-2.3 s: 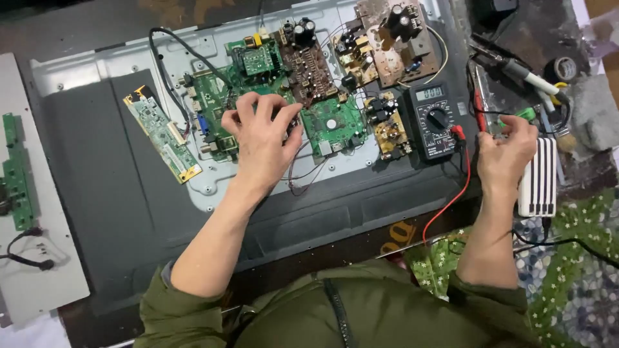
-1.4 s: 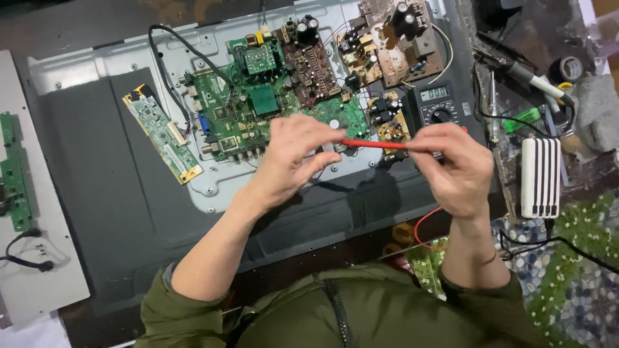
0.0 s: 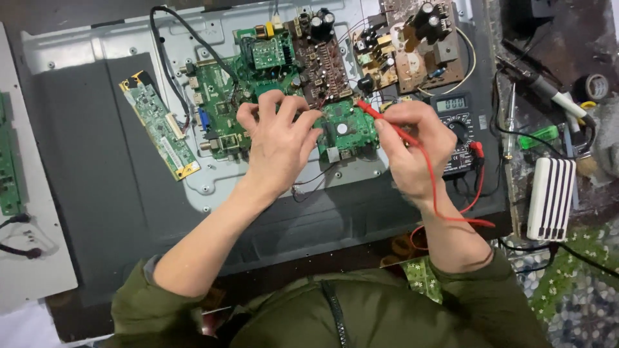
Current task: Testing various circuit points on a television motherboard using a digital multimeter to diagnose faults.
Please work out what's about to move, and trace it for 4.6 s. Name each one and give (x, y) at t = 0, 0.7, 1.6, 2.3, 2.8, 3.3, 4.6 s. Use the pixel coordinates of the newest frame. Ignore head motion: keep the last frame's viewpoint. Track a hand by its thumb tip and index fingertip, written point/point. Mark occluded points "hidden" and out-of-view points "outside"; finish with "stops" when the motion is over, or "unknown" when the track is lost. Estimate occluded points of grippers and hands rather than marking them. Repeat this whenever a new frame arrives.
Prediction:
red multimeter test probe: (387, 123) (366, 127) (354, 131) (355, 128) (354, 127) (354, 128) (342, 147)
left hand: (315, 126)/(316, 117) (317, 114)/(319, 107) (315, 121)/(318, 111) (314, 123)/(318, 112) (314, 123)/(318, 111) (320, 121)/(320, 111) (342, 135)/(330, 143)
right hand: (379, 115)/(387, 114) (358, 121)/(352, 113) (345, 126)/(342, 117) (347, 125)/(342, 115) (346, 123)/(344, 113) (345, 126)/(342, 116) (445, 120)/(441, 121)

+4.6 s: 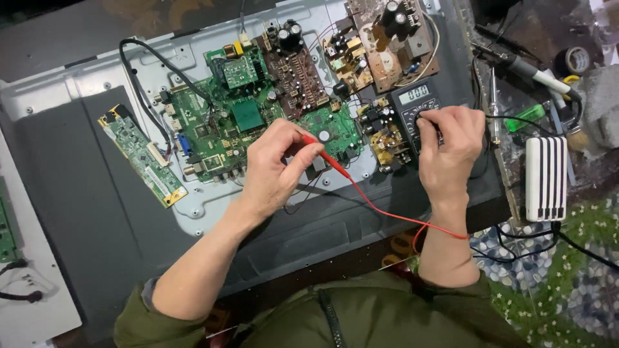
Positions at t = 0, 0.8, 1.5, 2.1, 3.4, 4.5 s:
right hand: (424, 114)/(421, 115) (425, 117)/(425, 121) (433, 120)/(424, 120) (434, 124)/(424, 121) stops

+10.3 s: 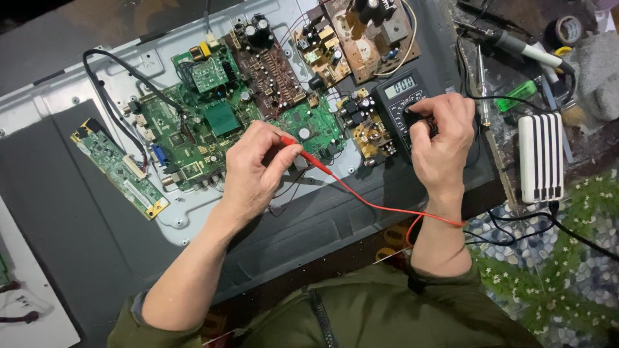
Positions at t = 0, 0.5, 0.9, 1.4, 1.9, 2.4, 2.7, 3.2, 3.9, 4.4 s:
right hand: (424, 122)/(411, 114) (416, 115)/(414, 112) (413, 110)/(416, 112) (413, 110)/(415, 111) (416, 114)/(418, 110) (418, 114)/(419, 108) (433, 110)/(425, 103) (423, 116)/(416, 111) (425, 121)/(412, 110) (422, 123)/(409, 109)

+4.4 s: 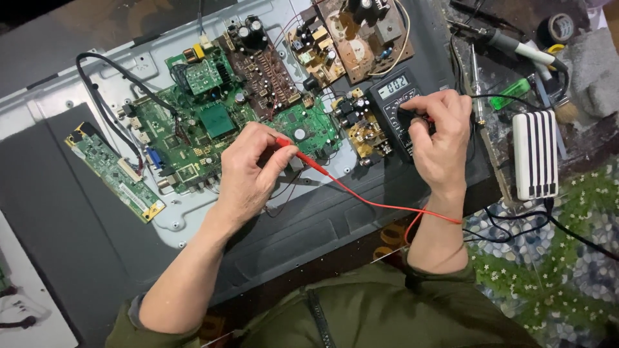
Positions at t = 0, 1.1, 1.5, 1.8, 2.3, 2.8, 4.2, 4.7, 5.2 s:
right hand: (417, 122)/(403, 108) (447, 109)/(436, 96) (409, 114)/(412, 104) (404, 114)/(407, 109) (405, 109)/(408, 110) (405, 106)/(408, 110) (413, 113)/(419, 109) (407, 110)/(411, 110) (407, 111)/(411, 108)

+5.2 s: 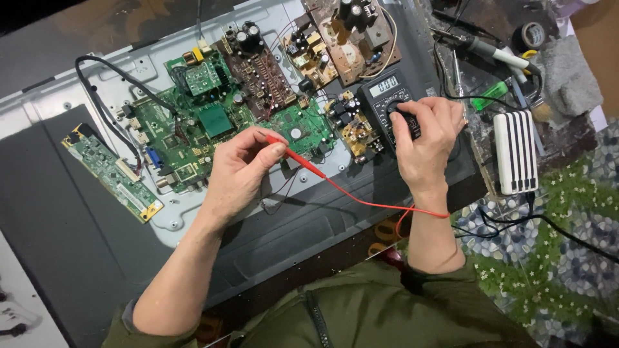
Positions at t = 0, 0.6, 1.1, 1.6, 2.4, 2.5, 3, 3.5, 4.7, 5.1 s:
red multimeter test probe: (295, 156) (289, 156) (299, 146) (303, 135) (299, 130) (298, 130) (295, 132) (290, 133) (302, 125) (302, 126)
left hand: (284, 145)/(286, 144) (271, 144)/(279, 140) (265, 140)/(272, 136) (260, 126)/(256, 115) (260, 129)/(252, 124) (260, 131)/(253, 125) (265, 136)/(256, 123) stops
right hand: (396, 112)/(399, 109) (378, 127)/(376, 123) (282, 146)/(274, 124) (289, 127)/(279, 121) (287, 125)/(283, 118) (286, 126)/(283, 119) (282, 129)/(279, 122) (278, 129)/(273, 122) (292, 120)/(288, 114) (293, 123)/(288, 116)

